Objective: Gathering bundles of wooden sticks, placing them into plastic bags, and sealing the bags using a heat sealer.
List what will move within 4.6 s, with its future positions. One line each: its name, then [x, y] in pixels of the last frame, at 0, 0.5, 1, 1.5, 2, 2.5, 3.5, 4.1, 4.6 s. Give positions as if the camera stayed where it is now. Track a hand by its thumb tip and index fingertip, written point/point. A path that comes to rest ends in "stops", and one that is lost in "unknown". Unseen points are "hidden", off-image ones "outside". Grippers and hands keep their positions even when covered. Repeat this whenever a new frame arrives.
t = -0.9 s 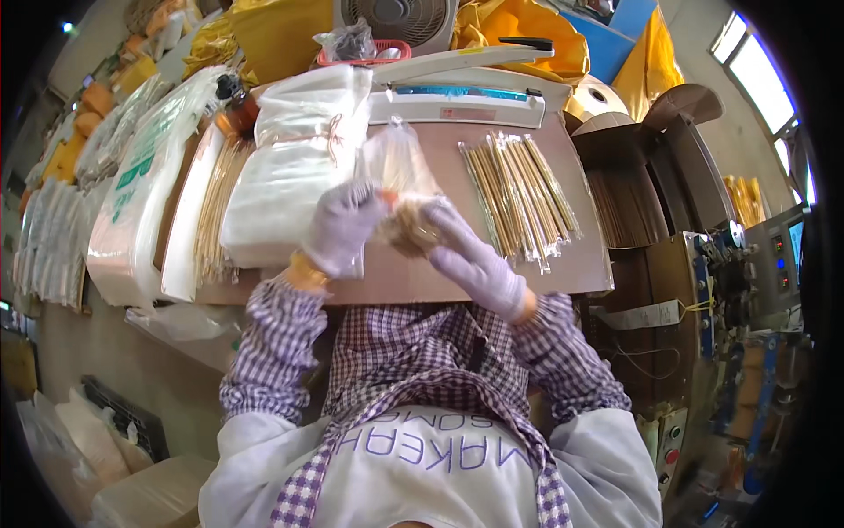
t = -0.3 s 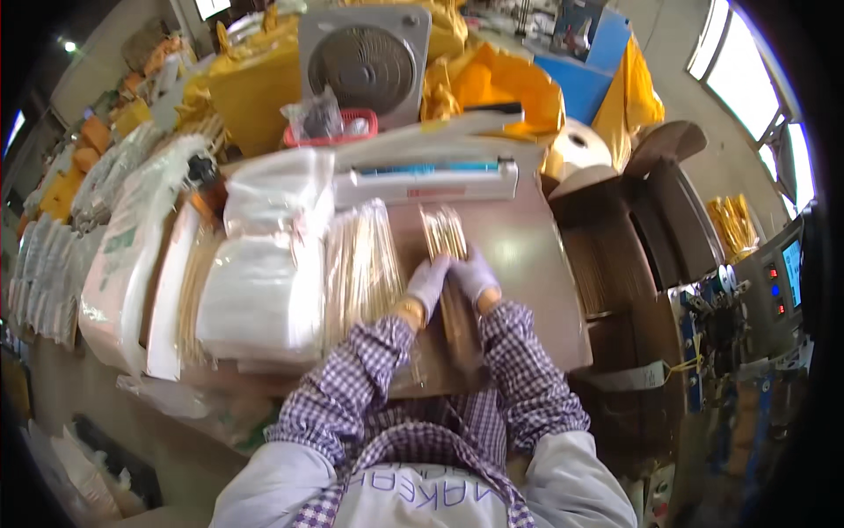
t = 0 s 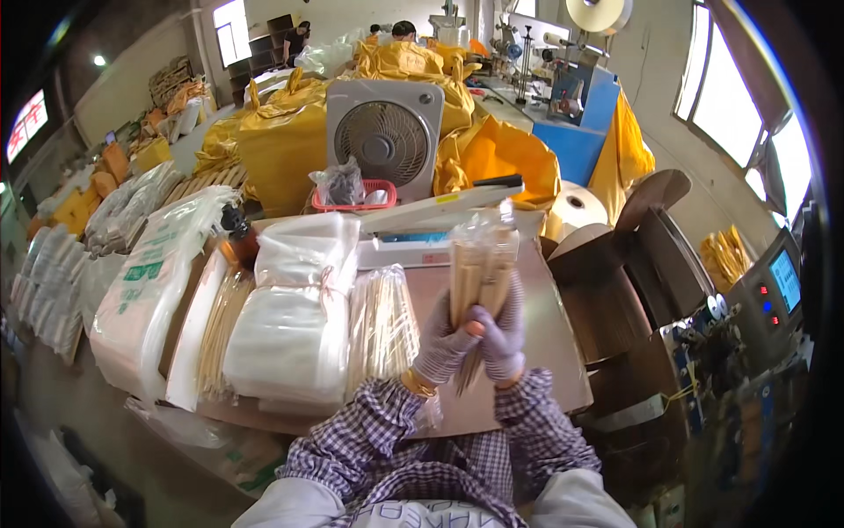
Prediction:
clear plastic bag of wooden sticks: [385, 333] [385, 333] [386, 334] [398, 383] [432, 279] [443, 294] [481, 327] [463, 315] [481, 290]
bundle of wrapped wooden sticks: [479, 290] [468, 453] [424, 474] [411, 474] [422, 278] hidden hidden hidden hidden
left hand: [474, 323]/[460, 285] [472, 420]/[494, 411] [389, 405]/[380, 387] [412, 474]/[413, 464] [373, 257]/[375, 254] [376, 275]/[375, 279] [459, 284]/[464, 283] [442, 260]/[444, 266] [336, 430]/[340, 426]
right hand: [469, 316]/[497, 270] [481, 397]/[511, 333] [428, 399]/[417, 402] [429, 470]/[426, 455] [473, 263]/[477, 261] [505, 270]/[494, 264] [523, 189]/[527, 165] [499, 242]/[503, 206] [510, 218]/[511, 193]

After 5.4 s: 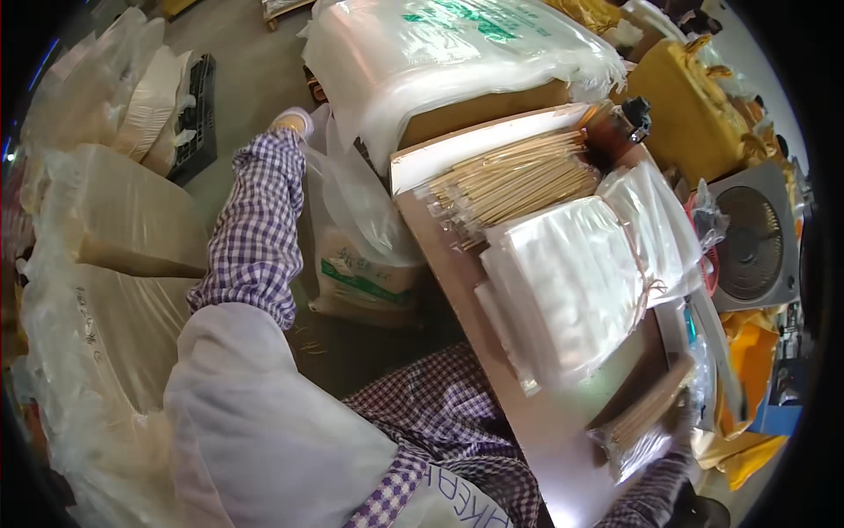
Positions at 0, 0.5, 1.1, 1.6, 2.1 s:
clear plastic bag of wooden sticks: [646, 420] [569, 425] [424, 262] [325, 311] hidden
large translucent sack with green print: [359, 224] [346, 267] [321, 325] [317, 336] [355, 287]
left hand: [314, 120]/[296, 123] [289, 203]/[292, 226] [254, 280]/[277, 287] [238, 299]/[261, 303] [273, 258]/[271, 232]
right hand: [685, 398]/[690, 397] [579, 453]/[575, 433] [409, 315]/[426, 291] [349, 333]/[343, 312] [518, 390]/[532, 363]

